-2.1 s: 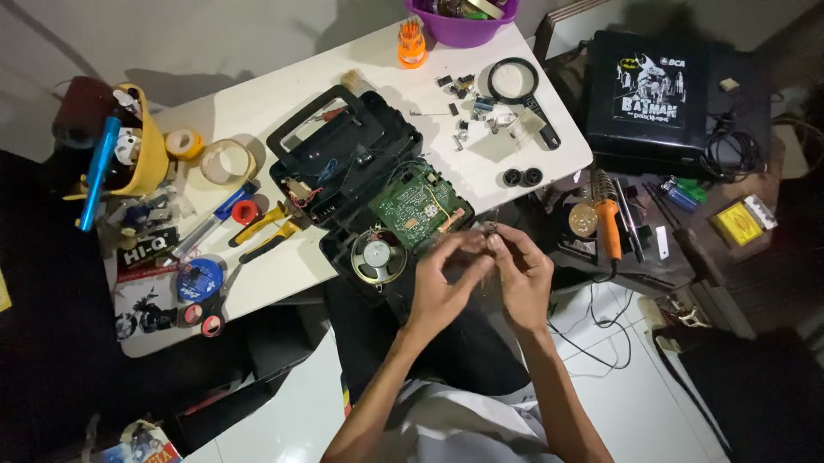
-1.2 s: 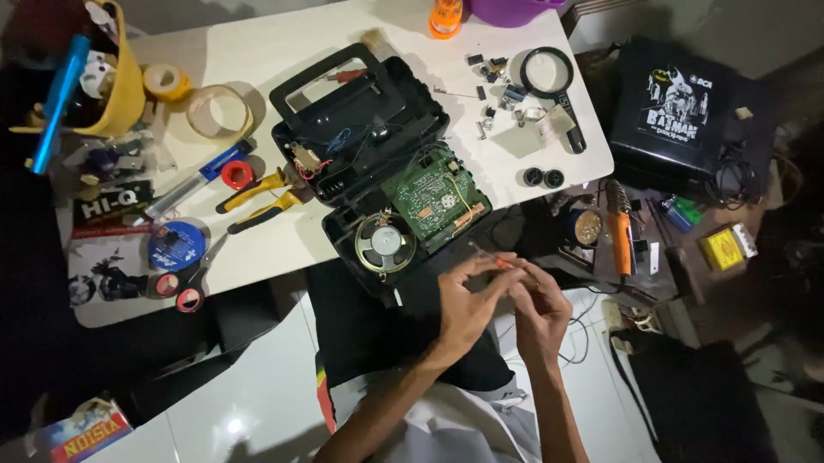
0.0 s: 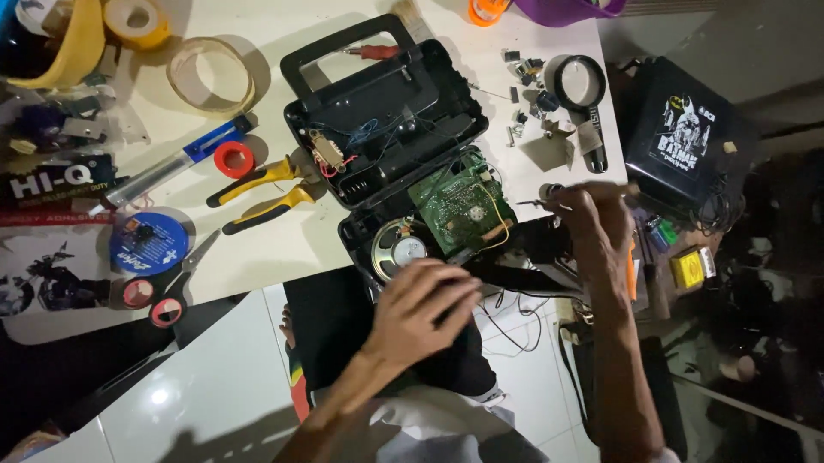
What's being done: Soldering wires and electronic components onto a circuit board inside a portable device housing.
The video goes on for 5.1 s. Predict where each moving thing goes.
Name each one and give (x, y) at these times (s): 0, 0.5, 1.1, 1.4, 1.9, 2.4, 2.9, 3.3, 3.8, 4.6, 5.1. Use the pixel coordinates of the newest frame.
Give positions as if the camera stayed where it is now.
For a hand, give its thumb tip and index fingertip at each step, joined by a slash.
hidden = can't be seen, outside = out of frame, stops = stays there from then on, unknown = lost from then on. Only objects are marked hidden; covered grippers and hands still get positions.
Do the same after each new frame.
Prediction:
small screwdriver with clear amber handle and red collar: (573, 201) (544, 164) (540, 168) (539, 169) (536, 170) (538, 170) (538, 171) (538, 172) (536, 169) stops
left hand: (474, 291)/(475, 282) (417, 306)/(363, 236) (420, 308)/(361, 231) (420, 308)/(361, 230) (419, 305)/(359, 230) (418, 306)/(360, 232) (417, 306)/(360, 232) (417, 304)/(359, 231) (416, 305)/(360, 232) (424, 305)/(366, 232) (428, 302)/(368, 232)
right hand: (568, 194)/(561, 198) (541, 166)/(532, 171) (526, 175)/(518, 178) (528, 173)/(520, 176) (523, 177)/(518, 176) (528, 177)/(517, 174) (529, 177)/(516, 173) (529, 176)/(516, 172) (529, 174)/(516, 172) (533, 164)/(519, 161) (533, 166)/(524, 160)

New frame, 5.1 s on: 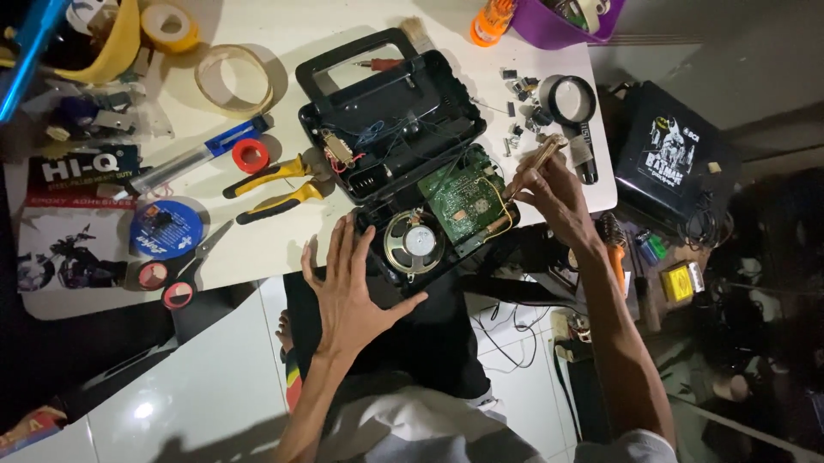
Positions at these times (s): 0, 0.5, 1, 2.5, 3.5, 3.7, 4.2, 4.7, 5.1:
small screwdriver with clear amber handle and red collar: (532, 167) (534, 169) (534, 170) (540, 200) (537, 200) (538, 197) (536, 199) stops
right hand: (528, 169)/(519, 165) (530, 171)/(521, 165) (532, 172)/(523, 166) (523, 214)/(525, 208) (528, 213)/(531, 200) (531, 209)/(531, 202) (528, 211)/(530, 206) (534, 216)/(533, 210) (519, 220)/(521, 213)

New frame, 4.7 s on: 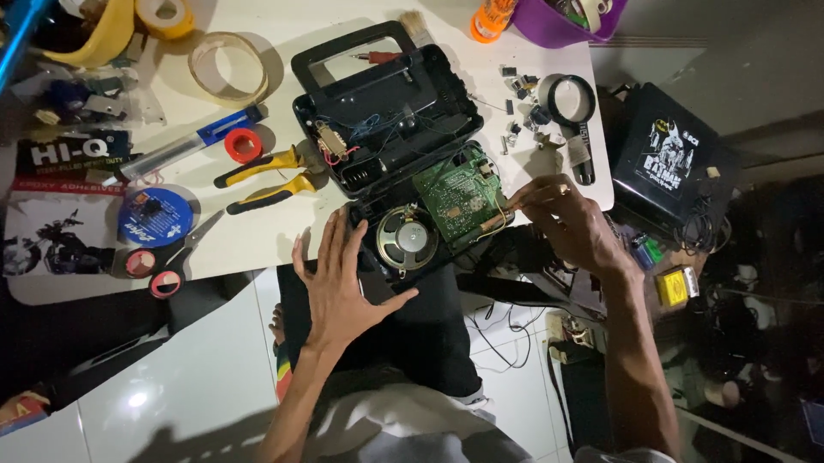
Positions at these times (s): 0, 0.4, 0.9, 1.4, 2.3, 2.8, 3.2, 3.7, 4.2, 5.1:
left hand: (418, 289)/(367, 219) (419, 290)/(367, 218) (419, 291)/(367, 218) (418, 289)/(366, 217) (420, 289)/(366, 217) (419, 290)/(366, 217) (427, 266)/(425, 246) (473, 159)/(474, 189) (484, 147)/(485, 173) (471, 154)/(478, 185)
right hand: (530, 213)/(529, 206) (515, 216)/(517, 209) (513, 219)/(516, 214) (513, 221)/(516, 213) (508, 214)/(514, 214) (506, 212)/(518, 202) (505, 207)/(516, 208) (501, 204)/(516, 205) (496, 200)/(514, 206) (497, 209)/(514, 211)

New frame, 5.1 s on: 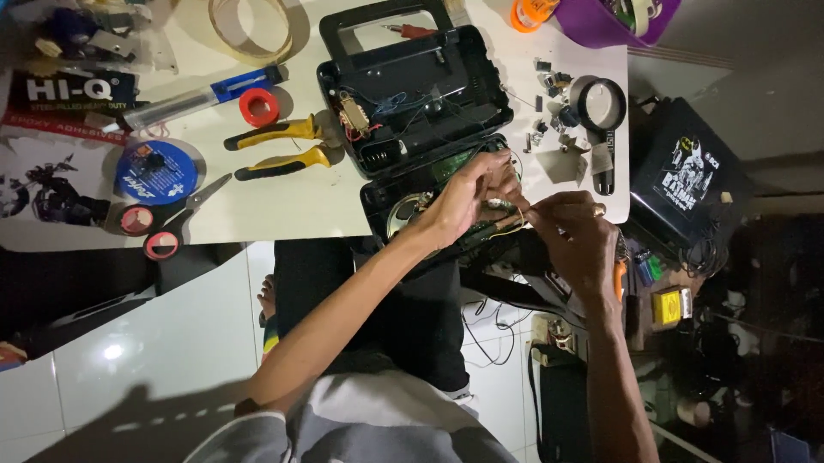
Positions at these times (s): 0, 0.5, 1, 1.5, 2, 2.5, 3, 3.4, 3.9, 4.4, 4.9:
left hand: (506, 152)/(507, 185) (501, 154)/(505, 188) (499, 155)/(500, 188) (496, 152)/(501, 186) (494, 151)/(510, 172) (493, 151)/(495, 186) (483, 157)/(504, 178) (488, 158)/(500, 187) (464, 165)/(507, 177) (483, 158)/(509, 170) (480, 157)/(506, 177)
right hand: (522, 212)/(538, 216) (526, 221)/(537, 217) (532, 218)/(534, 217) (530, 215)/(534, 214) (531, 214)/(541, 216) (545, 206)/(567, 181) (556, 198)/(572, 179) stops

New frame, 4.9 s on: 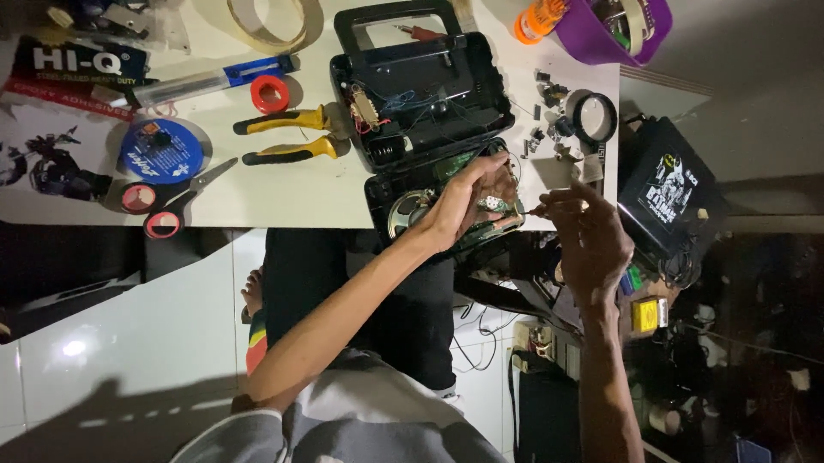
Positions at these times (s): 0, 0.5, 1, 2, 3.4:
left hand: (491, 155)/(512, 177) (493, 153)/(507, 185) (494, 154)/(499, 187) (512, 152)/(516, 185) (503, 212)/(487, 211)

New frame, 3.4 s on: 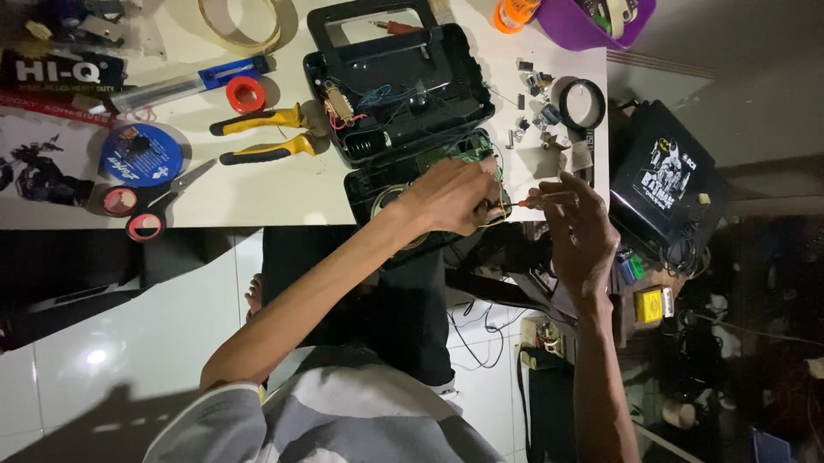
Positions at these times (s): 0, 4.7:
small screwdriver with clear amber handle and red collar: (539, 201) (545, 218)
left hand: (485, 208)/(468, 207) (469, 222)/(483, 211)
right hand: (548, 199)/(565, 173) (532, 225)/(533, 220)

